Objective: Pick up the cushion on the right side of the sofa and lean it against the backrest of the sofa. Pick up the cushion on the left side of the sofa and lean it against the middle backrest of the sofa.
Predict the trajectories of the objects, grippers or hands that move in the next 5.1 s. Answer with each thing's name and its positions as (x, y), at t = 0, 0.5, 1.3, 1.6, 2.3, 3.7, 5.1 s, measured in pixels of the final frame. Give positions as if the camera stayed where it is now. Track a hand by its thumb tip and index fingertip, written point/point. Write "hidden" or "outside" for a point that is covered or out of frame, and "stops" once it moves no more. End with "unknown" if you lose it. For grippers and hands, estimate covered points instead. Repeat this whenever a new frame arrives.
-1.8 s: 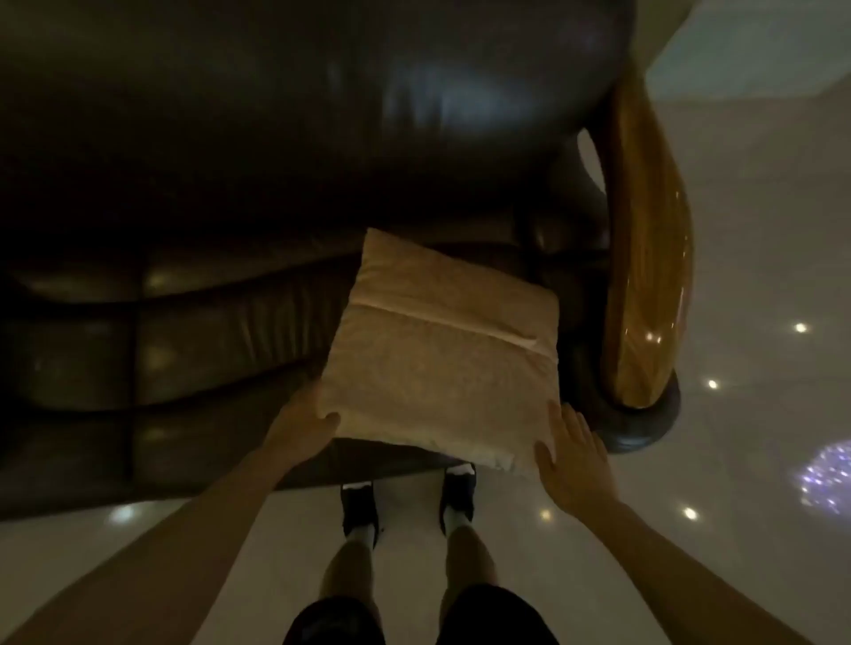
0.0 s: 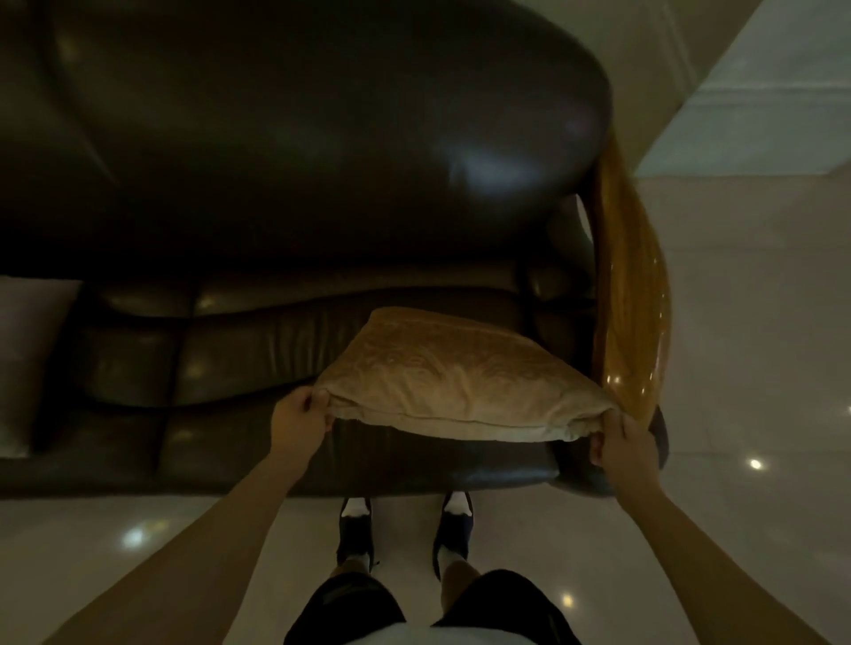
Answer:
beige square cushion: (459, 382) (467, 360) (485, 293) (481, 267) (479, 265) (459, 261) (459, 261)
left hand: (321, 392)/(328, 408) (336, 334)/(343, 367) (358, 218)/(370, 237) (365, 197)/(379, 212) (386, 194)/(392, 208) (401, 265)/(384, 241) outside
right hand: (613, 412)/(599, 439) (612, 363)/(596, 375) (628, 233)/(612, 250) (617, 198)/(601, 215) (594, 183)/(584, 199) (503, 253)/(497, 215) outside

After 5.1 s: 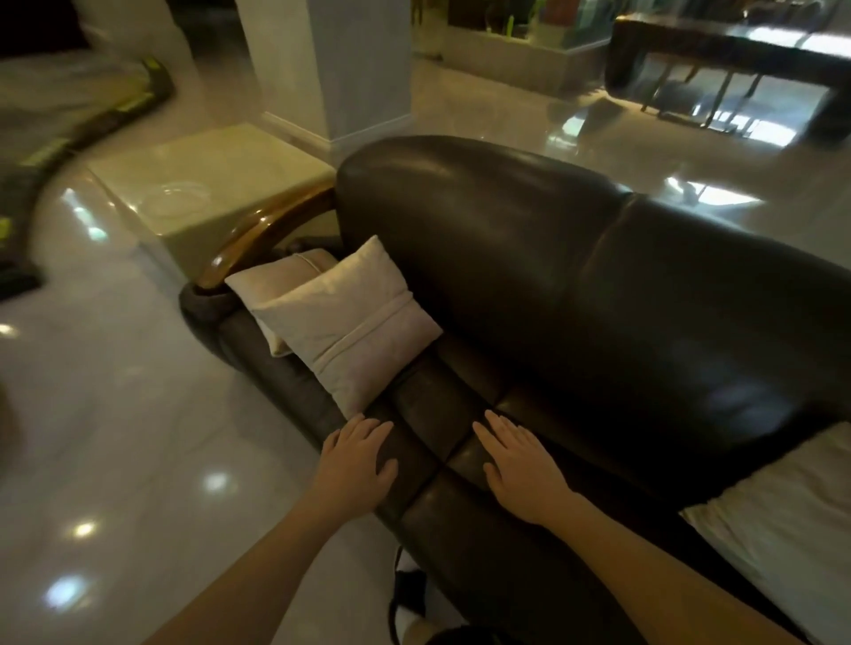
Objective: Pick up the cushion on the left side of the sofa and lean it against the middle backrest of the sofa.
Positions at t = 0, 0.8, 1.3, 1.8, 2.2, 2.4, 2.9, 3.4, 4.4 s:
beige square cushion: (352, 323) (352, 323) (362, 325) (373, 331) (383, 344) (379, 347) (398, 353) (429, 338) (478, 412)
left hand: (397, 455)/(392, 417) (303, 324)/(306, 321) (266, 299)/(264, 295) (282, 307)/(278, 308) (312, 316)/(313, 320) (315, 319)/(319, 320) (335, 302)/(340, 322) (336, 256)/(344, 277) (430, 274)/(428, 273)
right hand: (483, 458)/(476, 415) (379, 355)/(385, 332) (316, 326)/(326, 310) (302, 331)/(325, 309) (314, 346)/(359, 311) (334, 347)/(360, 317) (371, 326)/(381, 302) (422, 275)/(426, 262) (588, 318)/(572, 357)

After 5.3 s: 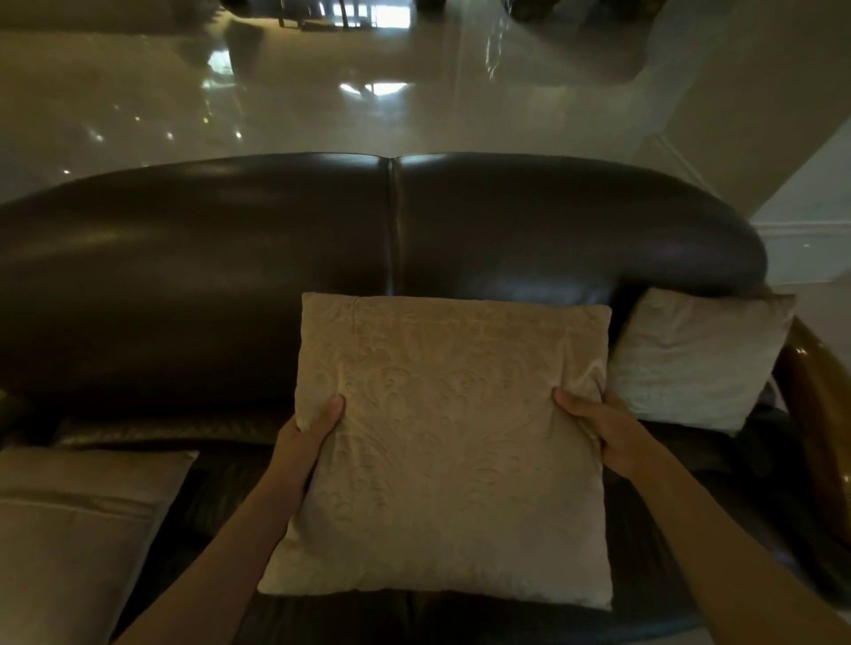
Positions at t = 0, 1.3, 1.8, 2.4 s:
beige square cushion: (449, 450) (408, 361) (402, 365) (388, 369)
left hand: (341, 394)/(334, 399) (298, 350)/(320, 365) (304, 361)/(320, 370) (313, 376)/(314, 374)
right hand: (550, 393)/(562, 377) (515, 312)/(494, 322) (497, 325)/(477, 334) (475, 357)/(476, 356)

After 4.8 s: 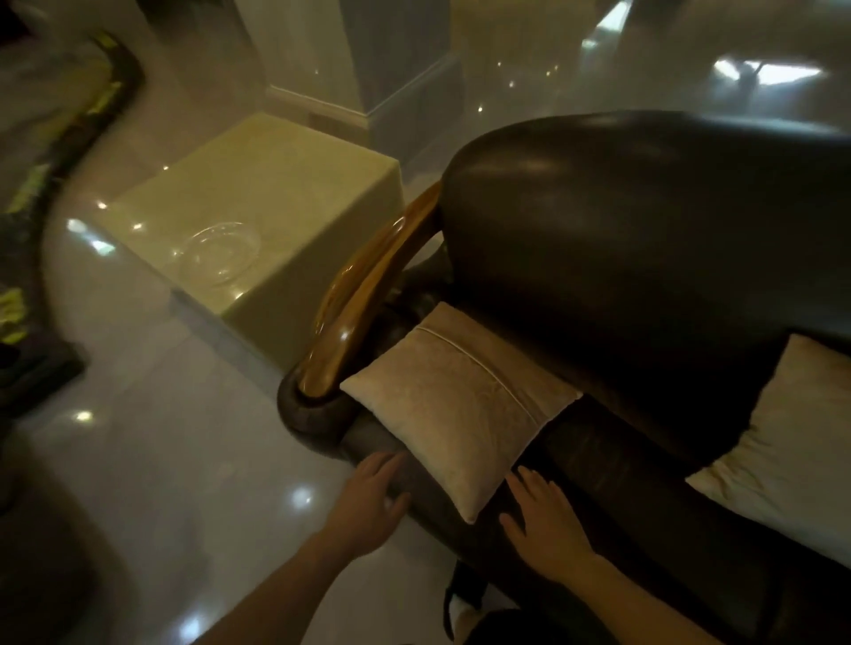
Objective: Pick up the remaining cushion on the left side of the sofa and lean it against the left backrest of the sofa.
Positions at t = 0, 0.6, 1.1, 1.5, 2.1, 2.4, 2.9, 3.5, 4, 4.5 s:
beige square cushion: (461, 403) (461, 403) (461, 403) (455, 396) (463, 397) (476, 399) (492, 429) (507, 424) (510, 429) (513, 414)
left hand: (411, 489)/(404, 450) (378, 424)/(377, 409) (358, 386)/(361, 371) (369, 397)/(368, 375) (394, 405)/(390, 375) (409, 377)/(413, 362) (424, 363)/(415, 366) (429, 371)/(432, 362) (428, 405)/(432, 372) (445, 368)/(438, 357)
right hand: (502, 507)/(508, 461) (492, 476)/(507, 446) (472, 492)/(501, 473) (451, 480)/(499, 481) (505, 451)/(529, 449) (540, 445)/(557, 459) (590, 475)/(591, 482) (573, 488)/(620, 481) (546, 481)/(611, 486) (584, 438)/(616, 451)

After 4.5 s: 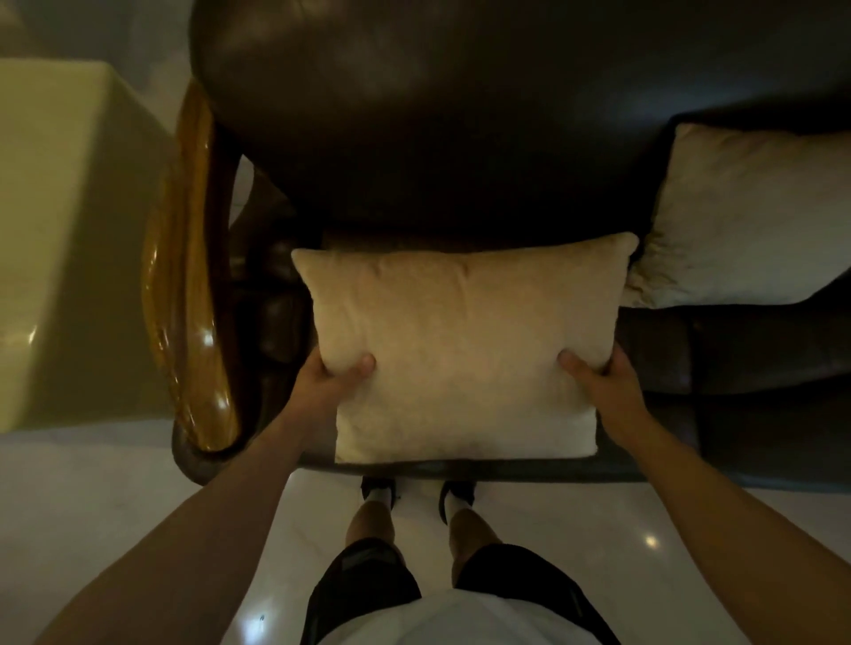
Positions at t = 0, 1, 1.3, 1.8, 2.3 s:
beige square cushion: (465, 352) (483, 335) (458, 282) (431, 178) (428, 210)
left hand: (371, 359)/(351, 340) (415, 340)/(353, 303) (380, 290)/(325, 256) (359, 188)/(302, 159) (371, 232)/(325, 202)
right hand: (561, 354)/(581, 335) (594, 327)/(621, 306) (557, 272)/(587, 256) (505, 177)/(556, 156) (489, 219)/(533, 201)

